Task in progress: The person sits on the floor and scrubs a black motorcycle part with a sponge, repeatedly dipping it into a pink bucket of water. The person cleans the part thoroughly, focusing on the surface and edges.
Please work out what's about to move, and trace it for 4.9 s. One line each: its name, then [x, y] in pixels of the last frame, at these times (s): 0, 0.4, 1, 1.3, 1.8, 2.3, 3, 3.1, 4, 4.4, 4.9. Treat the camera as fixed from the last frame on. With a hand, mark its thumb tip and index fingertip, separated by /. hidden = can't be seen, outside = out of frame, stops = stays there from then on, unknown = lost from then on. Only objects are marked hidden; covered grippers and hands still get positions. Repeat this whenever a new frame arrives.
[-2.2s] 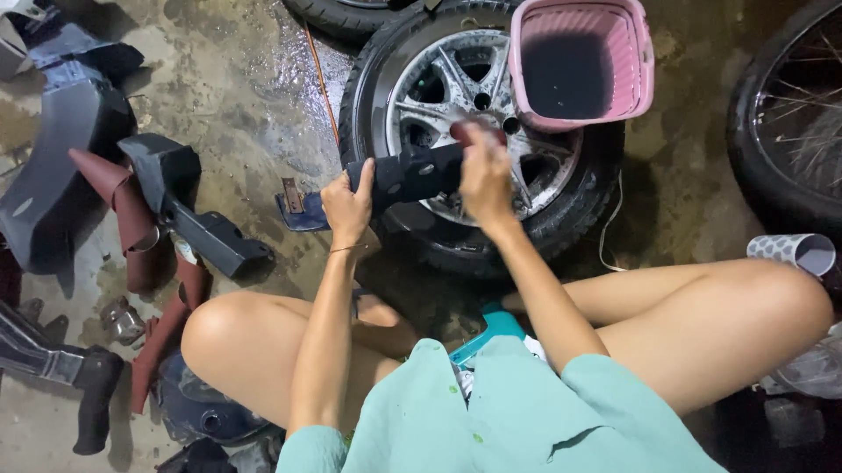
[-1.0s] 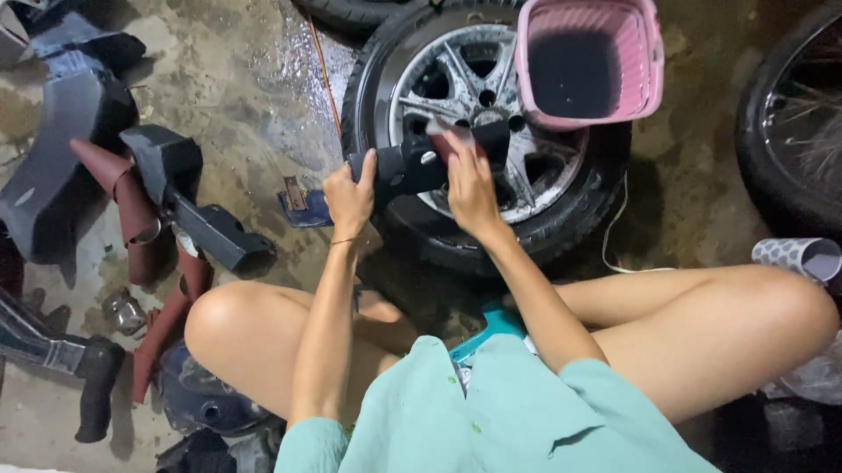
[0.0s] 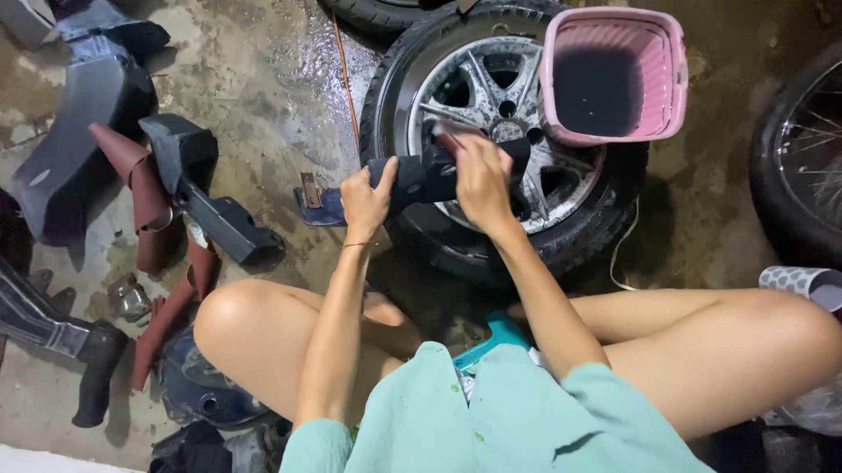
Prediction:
reddish-brown scrubbing pad: [451, 138] [456, 148] [440, 133] [445, 137] [441, 124] [444, 129] [597, 80] [591, 93] [678, 72] [605, 73] [504, 144]
left hand: [393, 163]/[382, 183] [393, 163]/[383, 184] [393, 160]/[383, 183] [392, 160]/[384, 182] [393, 161]/[384, 182] [394, 161]/[384, 183] [392, 173]/[373, 204] [392, 173]/[375, 203] [394, 169]/[379, 198] [392, 169]/[379, 198] [390, 155]/[380, 177]
right hand: [459, 150]/[453, 138] [449, 172]/[450, 150] [419, 144]/[434, 130] [426, 156]/[441, 134] [420, 141]/[430, 121] [438, 150]/[437, 128] [599, 82]/[600, 82] [587, 97]/[583, 91] [679, 63]/[699, 49] [603, 95]/[596, 76] [481, 174]/[475, 140]

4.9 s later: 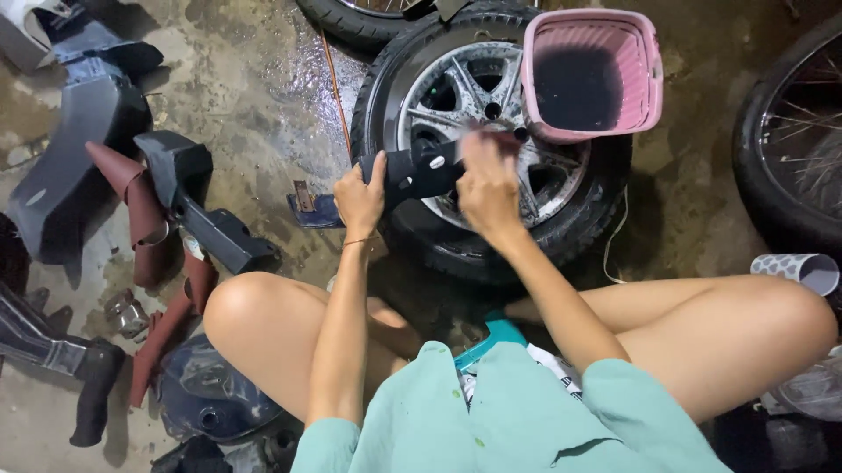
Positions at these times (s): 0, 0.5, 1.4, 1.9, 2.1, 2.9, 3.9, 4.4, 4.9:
reddish-brown scrubbing pad: [492, 139] [481, 137] [506, 138] [511, 124] [485, 134] [449, 136] [457, 123] [447, 138] [524, 136]
right hand: [471, 170]/[463, 137] [449, 179]/[451, 141] [495, 153]/[515, 123] [497, 139]/[502, 119] [476, 155]/[476, 134] [447, 149]/[457, 122] [423, 151]/[460, 115] [415, 190]/[450, 140] [520, 150]/[531, 125]

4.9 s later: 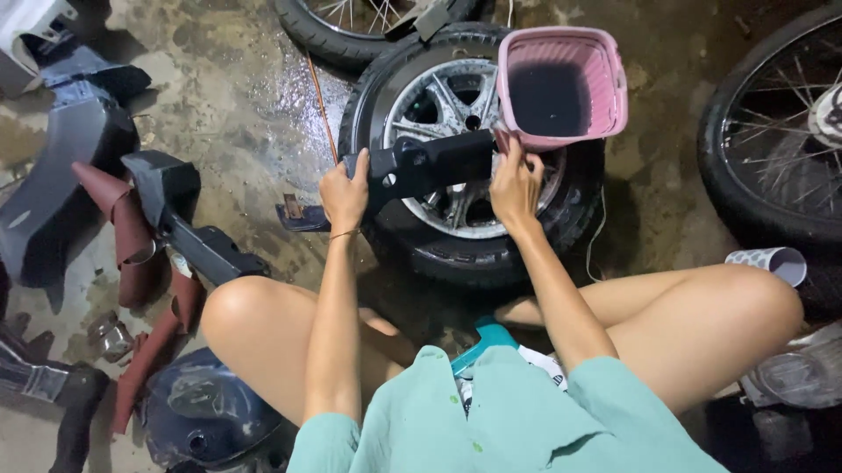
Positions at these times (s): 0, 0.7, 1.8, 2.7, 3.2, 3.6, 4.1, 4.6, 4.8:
black motorcycle part: [400, 171] [401, 198] stops
reddish-brown scrubbing pad: [505, 145] [554, 104] [494, 175] [497, 178] [415, 198] [447, 169] [416, 168] [419, 180] [446, 181]
left hand: [365, 154]/[358, 178] [374, 167]/[353, 197] [397, 173]/[362, 185] [392, 176]/[362, 193] [378, 164]/[364, 189] [372, 169]/[361, 182] stops
right hand: [502, 158]/[511, 134] [549, 109]/[575, 75] [483, 197]/[481, 163] [459, 193]/[500, 170] [373, 232]/[398, 186] [413, 179]/[439, 149] [373, 203]/[391, 163] [376, 221]/[396, 180] [401, 213]/[430, 174]

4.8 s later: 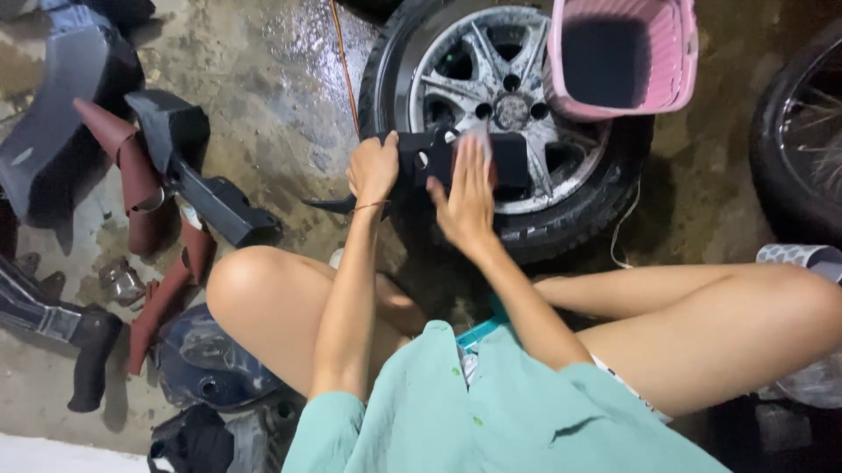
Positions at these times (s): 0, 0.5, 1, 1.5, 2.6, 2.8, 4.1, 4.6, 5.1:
black motorcycle part: [425, 160] [426, 161] [425, 160] [424, 162] [427, 171] [427, 169] [411, 128] [430, 119] [444, 134]
reddish-brown scrubbing pad: [478, 151] [484, 136] [473, 159] [480, 154] [485, 161] [472, 174] [611, 149] [603, 64] [521, 69]
left hand: [394, 132]/[382, 145] [390, 136]/[381, 149] [393, 135]/[381, 148] [391, 135]/[383, 149] [397, 143]/[388, 159] [393, 144]/[385, 159] [364, 118]/[363, 138] [397, 114]/[393, 139] [415, 139]/[414, 154]
right hand: [426, 183]/[460, 142] [419, 150]/[479, 115] [407, 186]/[464, 146] [411, 179]/[467, 140] [447, 184]/[471, 151] [422, 207]/[460, 165] [653, 146]/[635, 118] [620, 66]/[628, 45] [489, 87]/[517, 38]

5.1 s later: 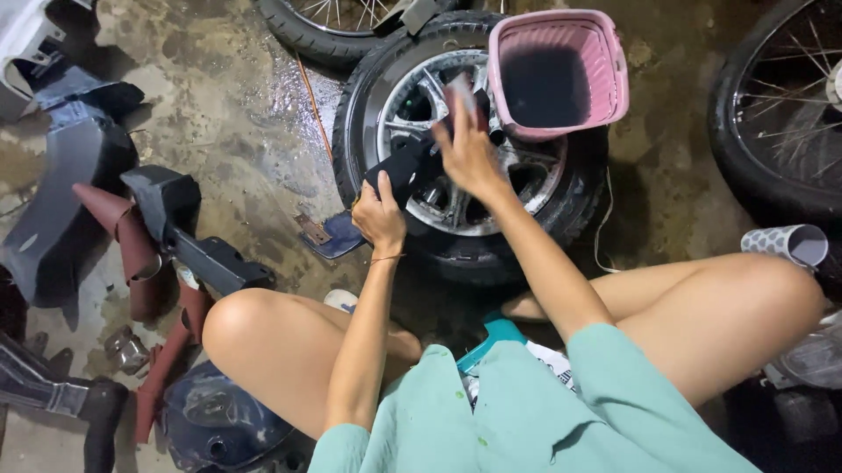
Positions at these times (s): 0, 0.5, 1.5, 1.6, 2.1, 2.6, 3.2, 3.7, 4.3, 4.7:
black motorcycle part: [407, 168] [403, 172] [406, 171] [405, 171] [400, 168] [363, 132] [327, 157] [358, 179] [408, 189] [399, 192]
reddish-brown scrubbing pad: [462, 102] [425, 146] [440, 153] [441, 153] [471, 138] [440, 154] [377, 167] [391, 111] [418, 153] hidden
left hand: [379, 176]/[383, 190] [379, 176]/[380, 189] [362, 170]/[360, 184] [362, 170]/[360, 184] [355, 166]/[355, 183] [319, 157]/[336, 162] [286, 184]/[318, 172] [326, 157]/[310, 150] [313, 70]/[377, 71] [555, 98]/[549, 47]
right hand: [434, 122]/[456, 76] [417, 179]/[410, 141] [409, 185]/[431, 144] [407, 191]/[434, 146] [446, 150]/[469, 127] [446, 169]/[434, 153] [354, 206]/[367, 176] [413, 180]/[396, 148] [438, 201]/[408, 177] [447, 214]/[428, 181]

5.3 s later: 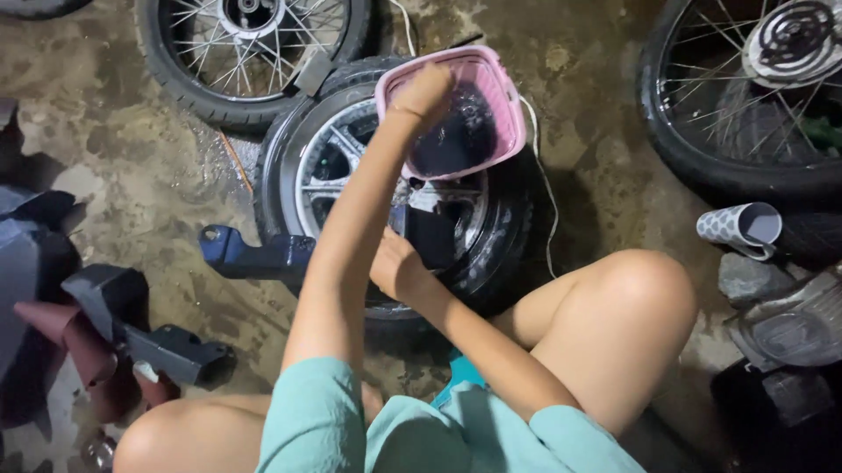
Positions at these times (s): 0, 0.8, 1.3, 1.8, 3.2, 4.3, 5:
reddish-brown scrubbing pad: hidden [326, 213] [323, 208] [316, 198] [464, 128] [451, 137] [346, 265]
left hand: [452, 95]/[447, 88] [298, 245]/[296, 248] [295, 243]/[297, 245] [293, 248]/[300, 253] [280, 294]/[297, 291] [309, 273]/[312, 268] [354, 308]/[318, 274]
right hand: [380, 273]/[356, 245] [353, 263]/[332, 243] [366, 249]/[339, 236] [341, 222]/[326, 213] [473, 132]/[458, 92] [453, 133]/[448, 115] [324, 315]/[320, 270]

